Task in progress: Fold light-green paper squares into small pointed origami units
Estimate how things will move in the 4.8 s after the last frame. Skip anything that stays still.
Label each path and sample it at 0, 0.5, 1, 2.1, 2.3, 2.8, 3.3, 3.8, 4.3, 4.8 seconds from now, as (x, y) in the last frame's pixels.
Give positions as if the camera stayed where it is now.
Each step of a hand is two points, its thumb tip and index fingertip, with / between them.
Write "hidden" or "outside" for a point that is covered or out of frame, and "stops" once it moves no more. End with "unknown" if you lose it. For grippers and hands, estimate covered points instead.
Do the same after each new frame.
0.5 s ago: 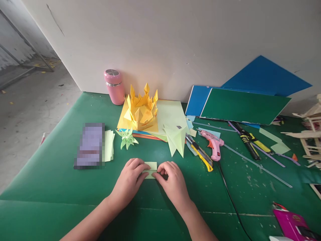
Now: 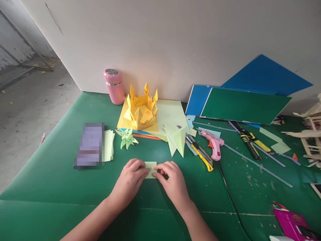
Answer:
light-green folded paper square: (149, 170) (149, 170) (149, 170) (149, 170) (149, 170) (149, 170) (148, 170) (148, 170) (153, 164) (149, 166)
left hand: (147, 170)/(152, 171) (142, 170)/(152, 169) (140, 171)/(154, 172) (142, 171)/(152, 173) (138, 170)/(153, 172) (137, 169)/(153, 172) (137, 169)/(151, 174) (142, 164)/(147, 155) (146, 169)/(151, 161) (141, 165)/(139, 163)
right hand: (154, 170)/(154, 172) (155, 170)/(155, 175) (156, 169)/(155, 176) (151, 172)/(151, 163) (148, 172)/(149, 161) (157, 174)/(155, 158) (145, 175)/(145, 156) (153, 170)/(146, 160) (161, 161)/(160, 149) (161, 166)/(155, 155)

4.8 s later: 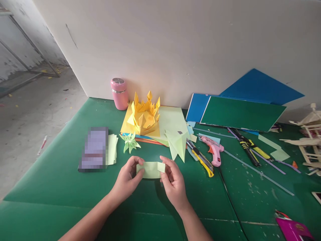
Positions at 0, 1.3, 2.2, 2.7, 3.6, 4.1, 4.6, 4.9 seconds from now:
light-green folded paper square: (151, 170) (153, 176) stops
left hand: (144, 169)/(142, 167) (147, 172)/(148, 167) (150, 173)/(150, 168) (149, 172)/(150, 168) (149, 169)/(150, 167) (151, 171)/(153, 170) (151, 172)/(153, 169) (149, 172)/(149, 165)
right hand: (163, 170)/(158, 159) (158, 169)/(156, 170) stops

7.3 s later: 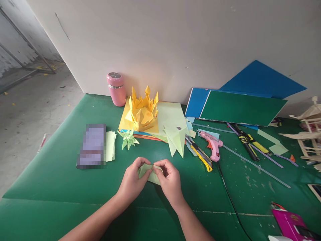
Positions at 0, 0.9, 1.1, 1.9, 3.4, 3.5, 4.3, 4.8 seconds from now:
light-green folded paper square: (151, 173) (151, 172) (150, 172) (151, 173) (143, 164) stops
left hand: (149, 169)/(149, 166) (148, 168)/(148, 164) (149, 169)/(148, 164) (149, 169)/(149, 164) (147, 162)/(139, 154) stops
right hand: (155, 166)/(154, 167) (154, 167)/(154, 164) (154, 166)/(154, 163) (153, 167)/(154, 166) (152, 170)/(147, 173) (152, 170)/(147, 173) (151, 171)/(146, 175) (150, 171)/(146, 176)

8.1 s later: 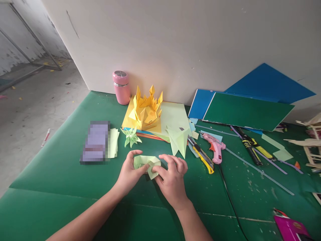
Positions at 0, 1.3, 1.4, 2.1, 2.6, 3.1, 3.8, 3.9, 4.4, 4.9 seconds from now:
light-green folded paper square: (148, 165) (146, 171) (146, 172) (152, 174) (152, 175) (150, 177) (150, 167) (149, 166) (149, 168) (151, 169)
left hand: (150, 162)/(141, 154) (152, 165)/(151, 160) (151, 162)/(150, 163) (151, 161)/(149, 161) (150, 163)/(148, 164) (149, 165)/(147, 169) (147, 164)/(152, 161) (148, 164)/(151, 160) (148, 163)/(151, 159) (151, 166)/(154, 163)
right hand: (157, 167)/(153, 172) (154, 168)/(157, 176) (154, 168)/(157, 175) (159, 163)/(157, 166) (160, 163)/(155, 165) (160, 163)/(156, 163) (151, 176)/(152, 166) (154, 173)/(152, 166) (154, 167)/(153, 168) (157, 164)/(155, 168)

